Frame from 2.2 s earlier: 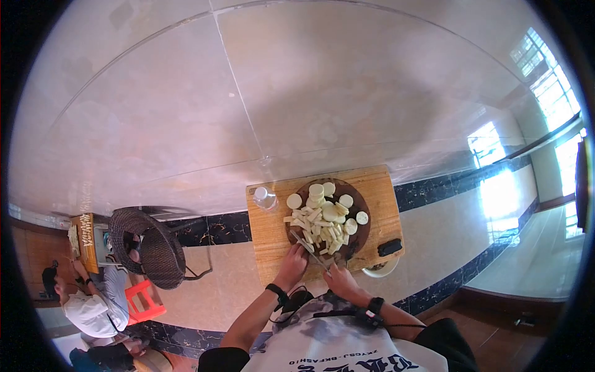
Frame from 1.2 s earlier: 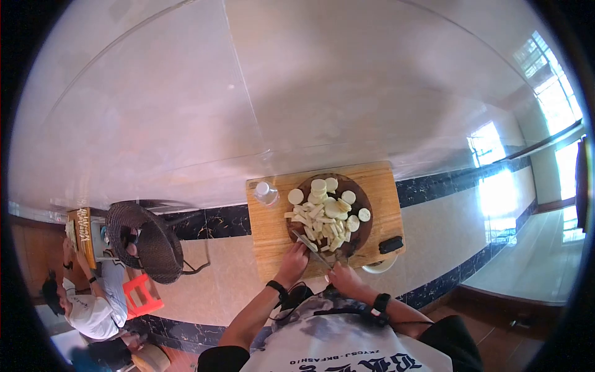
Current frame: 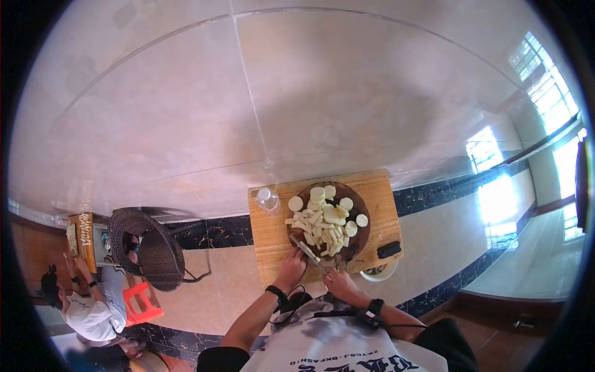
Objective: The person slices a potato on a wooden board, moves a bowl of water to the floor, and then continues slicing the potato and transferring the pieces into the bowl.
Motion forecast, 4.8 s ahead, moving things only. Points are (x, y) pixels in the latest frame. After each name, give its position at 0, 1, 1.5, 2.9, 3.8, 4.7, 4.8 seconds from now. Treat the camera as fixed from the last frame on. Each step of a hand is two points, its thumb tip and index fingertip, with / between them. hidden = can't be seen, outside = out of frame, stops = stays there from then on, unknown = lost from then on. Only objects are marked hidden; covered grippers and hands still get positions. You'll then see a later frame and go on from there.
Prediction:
kitchen knife: (311, 256) (306, 251) (321, 261) (319, 266) (318, 266) (314, 255) (316, 257)
right hand: (322, 276)/(331, 277) (321, 272)/(325, 271) (330, 281)/(337, 280) (333, 285)/(339, 284) (333, 285)/(341, 286) (324, 275)/(332, 275) (327, 274)/(334, 275)

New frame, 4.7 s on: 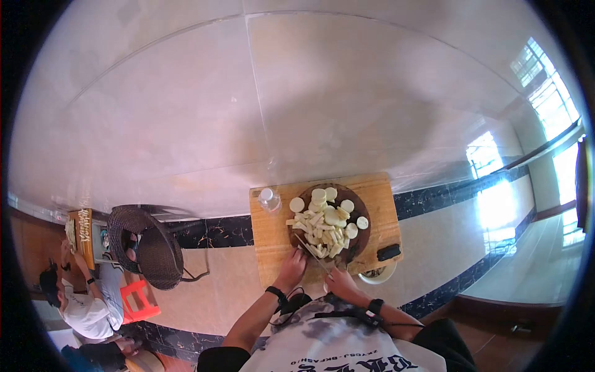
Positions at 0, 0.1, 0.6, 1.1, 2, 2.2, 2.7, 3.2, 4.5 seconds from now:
kitchen knife: (314, 257) (316, 258) (318, 260) (311, 255) (318, 267) (310, 254) (308, 249) (312, 243) (388, 252)
peeled potato piece: (306, 248) (307, 248) (308, 248) (307, 249) (307, 249) (308, 251) (312, 250) (328, 245) hidden
left hand: (305, 262)/(306, 256) (306, 262)/(307, 255) (307, 262)/(306, 257) (306, 261)/(305, 256) (304, 261)/(304, 258) (304, 262)/(302, 260) (307, 259)/(308, 251) (324, 260)/(326, 255) (357, 236)/(355, 227)
right hand: (324, 276)/(332, 276) (327, 276)/(334, 277) (327, 277)/(334, 278) (322, 277)/(328, 278) (329, 283)/(334, 284) (325, 278)/(330, 276) (322, 271)/(330, 270) (332, 267)/(339, 263) (390, 280)/(393, 284)

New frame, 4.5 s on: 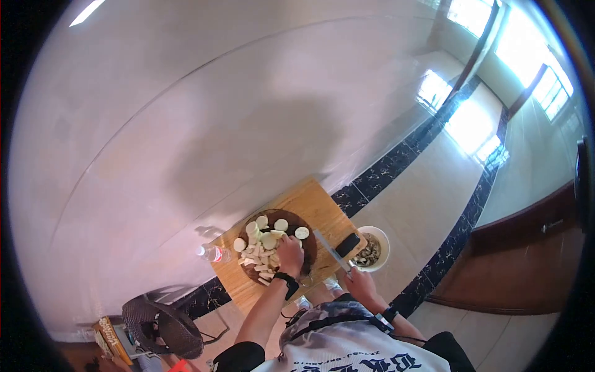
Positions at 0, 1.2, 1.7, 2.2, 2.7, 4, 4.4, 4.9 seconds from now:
kitchen knife: (331, 250) (264, 287) (290, 257) (294, 272) (290, 285) (274, 272) (274, 273) (285, 271)
thick peeled potato round: (297, 243) (239, 300) (278, 288) (274, 278) (250, 280) (258, 294) (263, 291) (278, 280)
left hand: (299, 248)/(293, 241) (235, 301)/(234, 301) (272, 288)/(274, 286) (269, 279)/(269, 274) (246, 281)/(247, 278) (253, 293)/(254, 292) (257, 291)/(258, 289) (274, 279)/(272, 276)
right hand: (345, 276)/(353, 276) (283, 298)/(292, 294) (303, 279)/(313, 281) (308, 286)/(316, 285) (312, 290)/(321, 286) (299, 269)/(303, 266) (300, 276)/(305, 271) (304, 281)/(312, 277)

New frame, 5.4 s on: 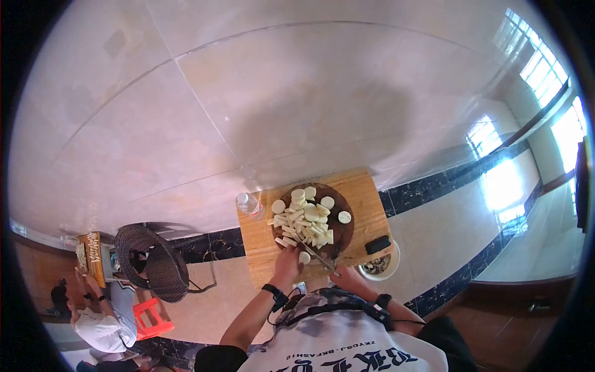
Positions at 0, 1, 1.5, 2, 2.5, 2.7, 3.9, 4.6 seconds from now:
kitchen knife: (315, 255) (321, 261) (319, 263) (317, 262) (319, 264) (314, 261) (321, 267) (315, 262)
left hand: (302, 264)/(300, 248) (308, 264)/(302, 250) (309, 266)/(309, 253) (308, 265)/(308, 256) (307, 265)/(307, 259) (307, 266)/(306, 261) stops
right hand: (329, 275)/(337, 276) (331, 278)/(338, 281) (331, 278)/(337, 280) (331, 279)/(338, 280) (333, 284)/(338, 282) (331, 278)/(335, 276) (337, 285)/(344, 284) (332, 282)/(335, 281)

